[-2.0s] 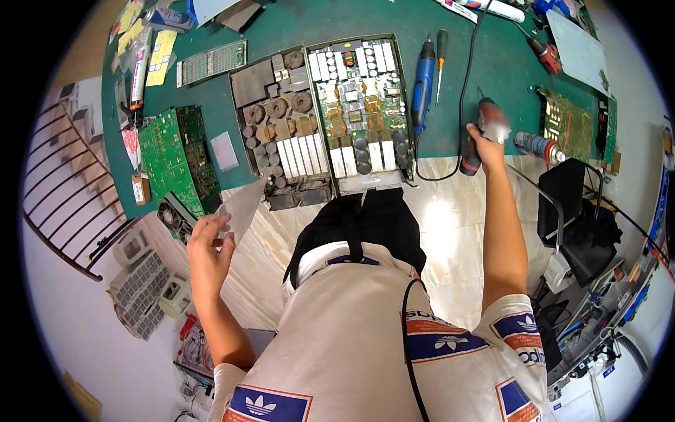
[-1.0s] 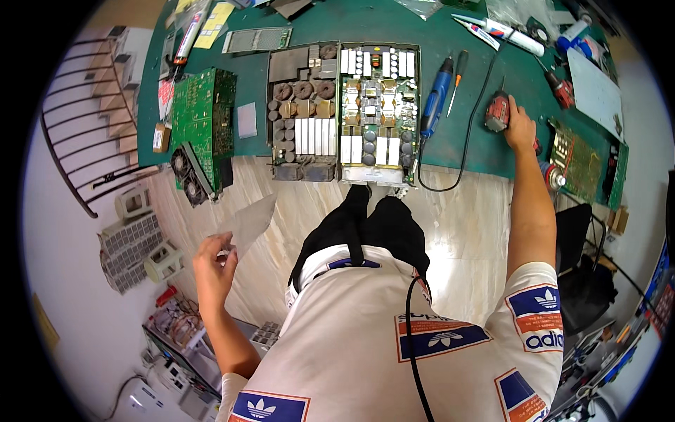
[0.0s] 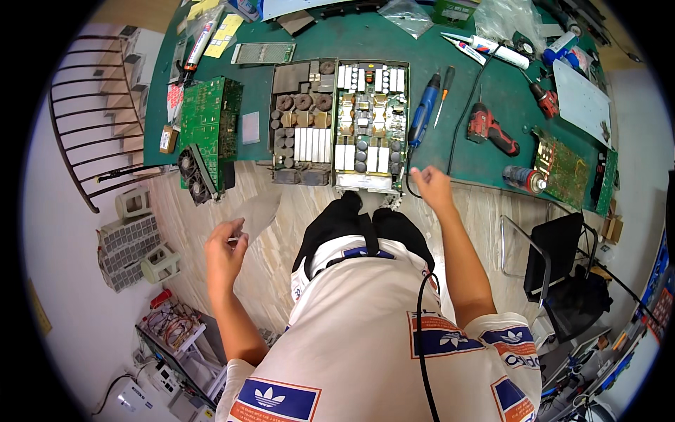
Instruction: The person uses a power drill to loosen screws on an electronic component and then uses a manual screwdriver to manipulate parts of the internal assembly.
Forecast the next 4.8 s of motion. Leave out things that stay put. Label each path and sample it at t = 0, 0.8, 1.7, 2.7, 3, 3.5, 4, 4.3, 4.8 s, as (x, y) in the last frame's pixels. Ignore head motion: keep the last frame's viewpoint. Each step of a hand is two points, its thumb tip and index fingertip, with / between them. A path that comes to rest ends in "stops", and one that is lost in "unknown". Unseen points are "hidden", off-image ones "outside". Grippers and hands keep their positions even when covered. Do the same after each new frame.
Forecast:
red and black cordless drill: (485, 126) (485, 126) (485, 126) (485, 126) (485, 126) (487, 127) (508, 117) (429, 150) (264, 222)
small clear plastic bag: (256, 214) (221, 165) (249, 113) (259, 103) stops
left hand: (242, 238)/(240, 221) (218, 183)/(215, 167) (242, 119)/(246, 108) (255, 143)/(255, 130) (279, 202)/(276, 189) (287, 244)/(283, 234) (269, 246)/(265, 237) (252, 224)/(252, 215) (246, 236)/(251, 209)
right hand: (414, 167)/(425, 179) (409, 172)/(417, 178) (411, 176)/(419, 183) (443, 170)/(450, 165) (478, 148)/(488, 131) (497, 141)/(498, 116) (489, 128)/(504, 108) (415, 163)/(426, 133) (272, 238)/(277, 211)

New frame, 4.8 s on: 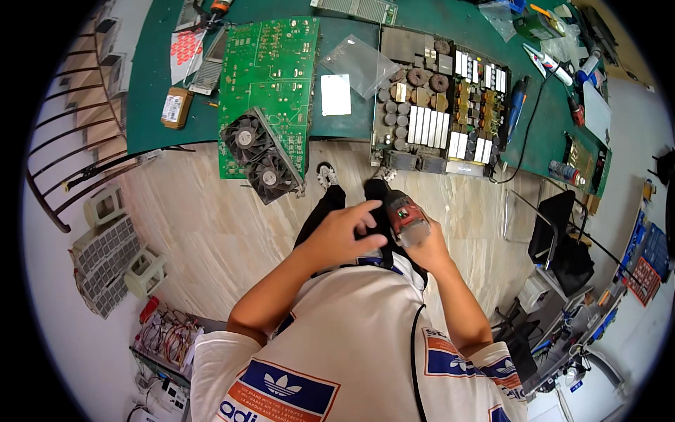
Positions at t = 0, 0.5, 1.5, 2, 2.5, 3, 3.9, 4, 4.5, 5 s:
red and black cordless drill: (406, 219) (388, 194) (382, 182) (385, 182) (386, 184) (384, 188) (398, 178) (398, 179) (399, 180) (405, 234)
small clear plastic bag: (360, 65) (360, 65) (360, 65) (360, 65) (360, 65) (361, 64) (343, 180) (345, 186) (347, 197) (349, 193)
left hand: (378, 240)/(376, 203) (384, 226)/(375, 184) (375, 205)/(366, 174) (379, 203)/(370, 172) (379, 202)/(372, 172) (373, 110)/(373, 96) (333, 199)/(340, 189) (334, 202)/(340, 192) (344, 203)/(344, 196) (354, 200)/(351, 185)
right hand: (399, 236)/(403, 204) (380, 215)/(390, 185) (372, 205)/(383, 180) (370, 208)/(378, 189) (372, 206)/(379, 190) (374, 203)/(384, 184) (389, 194)/(393, 192) (389, 194)/(394, 192) (392, 193)/(396, 192) (401, 252)/(399, 231)

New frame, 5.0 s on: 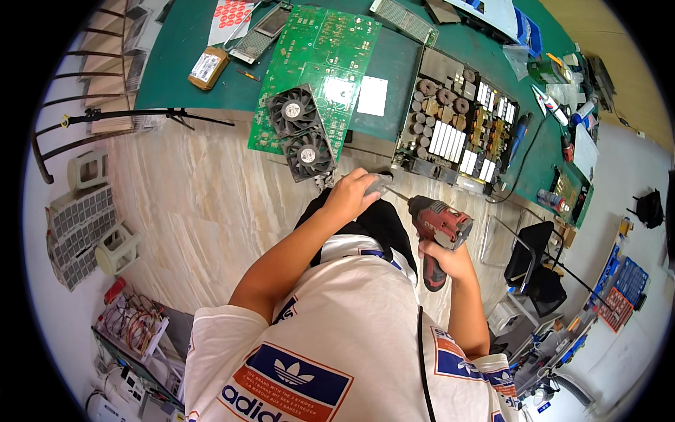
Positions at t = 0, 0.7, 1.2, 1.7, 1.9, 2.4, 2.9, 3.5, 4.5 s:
red and black cordless drill: (439, 224) (467, 211) (471, 171) (485, 190) (478, 190) stops
small clear plastic bag: (374, 187) (376, 192) (371, 190) (368, 175) (371, 181) (372, 186) (379, 181) (381, 176) (379, 174)
left hand: (376, 195)/(376, 181) (373, 196)/(373, 187) (367, 202)/(366, 192) (362, 193)/(359, 177) (366, 198)/(363, 182) (365, 203)/(362, 187) (372, 199)/(370, 183) (372, 193)/(371, 178) (370, 193)/(370, 177)
right hand: (423, 245)/(422, 226) (448, 230)/(451, 214) (459, 188)/(462, 170) (477, 206)/(478, 190) (471, 204)/(472, 191) (469, 205)/(468, 191) (469, 201)/(472, 184) (476, 199)/(473, 182) (460, 201)/(464, 198)

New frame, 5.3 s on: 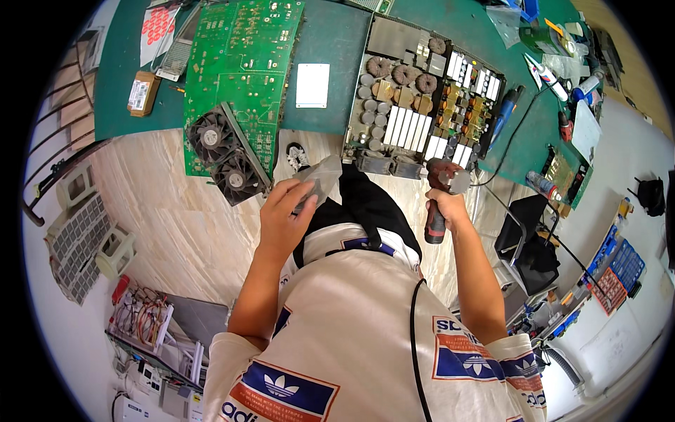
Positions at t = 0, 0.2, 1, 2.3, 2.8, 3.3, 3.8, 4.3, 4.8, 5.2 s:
red and black cordless drill: (445, 179) (444, 182) (441, 179) (439, 247) (435, 192) (418, 174) (418, 173) (417, 169) stops
small clear plastic bag: (319, 179) (323, 180) (314, 188) (349, 209) (314, 212) (308, 216) (306, 218) (311, 216) (308, 215) (303, 217)
left hand: (311, 198)/(309, 183) (314, 197)/(312, 183) (302, 199)/(301, 190) (340, 224)/(342, 209) (310, 224)/(308, 212) (302, 229)/(299, 216) (301, 231)/(297, 218) (304, 228)/(301, 216) (302, 226)/(300, 213) (299, 227)/(296, 214)
right hand: (427, 194)/(432, 187) (426, 196)/(431, 191) (426, 195)/(429, 191) (419, 278)/(417, 256) (420, 213)/(423, 198) (406, 192)/(410, 185) (405, 191)/(409, 185) (402, 187)/(407, 175) stops

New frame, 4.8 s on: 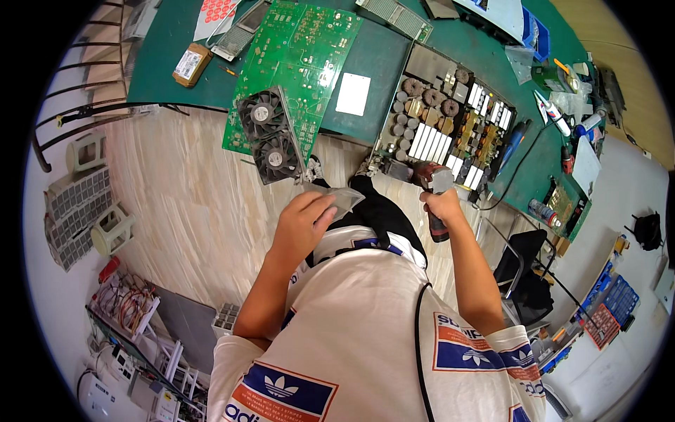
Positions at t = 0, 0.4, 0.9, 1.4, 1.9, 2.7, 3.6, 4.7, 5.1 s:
red and black cordless drill: (433, 179) (433, 181) (434, 180) (442, 188) (463, 245) (433, 186) (490, 164) (476, 141) (475, 138)
small clear plastic bag: (340, 202) (335, 202) (336, 201) (339, 201) (366, 189) (343, 206) (355, 179) (358, 160) (364, 153)
left hand: (331, 212)/(332, 198) (329, 212)/(329, 198) (329, 210)/(328, 197) (331, 210)/(331, 196) (361, 205)/(358, 185) (335, 217)/(336, 204) (333, 197)/(342, 187) (337, 180)/(348, 169) (341, 177)/(355, 161)
right hand: (421, 196)/(426, 187) (420, 195)/(424, 190) (422, 197)/(426, 190) (428, 204)/(431, 197) (442, 271)/(444, 250) (417, 206)/(422, 193) (474, 175)/(476, 162) (463, 154)/(465, 151) (474, 155)/(475, 139)

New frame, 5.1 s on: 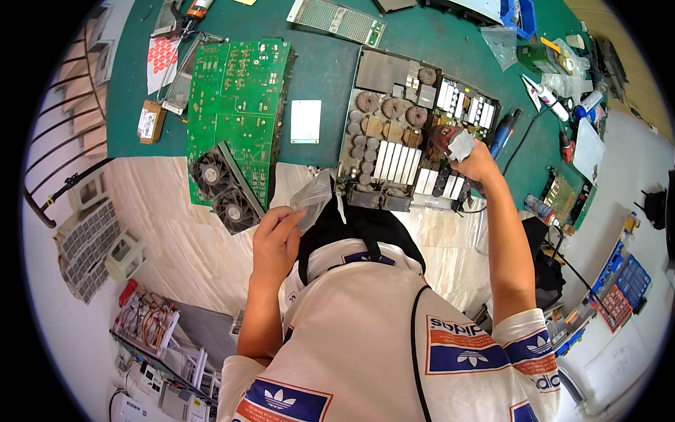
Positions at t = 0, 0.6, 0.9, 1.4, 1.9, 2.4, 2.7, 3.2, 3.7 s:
red and black cordless drill: (451, 143) (455, 143) (455, 141) (452, 141) (463, 154) (447, 242) (464, 227) (448, 142) (441, 138)
small clear plastic bag: (311, 198) (315, 189) (309, 196) (305, 204) (311, 198) (346, 191) (334, 204) (305, 210) (303, 210)
left hand: (292, 225)/(301, 211) (299, 215)/(306, 201) (290, 218)/(299, 206) (285, 226)/(295, 214) (299, 220)/(301, 208) (340, 218)/(338, 199) (322, 220)/(320, 209) (302, 232)/(299, 219) (299, 234)/(295, 220)
right hand: (450, 164)/(452, 144) (445, 161)/(446, 149) (445, 160)/(446, 149) (441, 161)/(443, 154) (449, 172)/(452, 163) (428, 274)/(425, 254) (438, 260)/(435, 233) (433, 164)/(434, 151) (427, 157)/(429, 153)

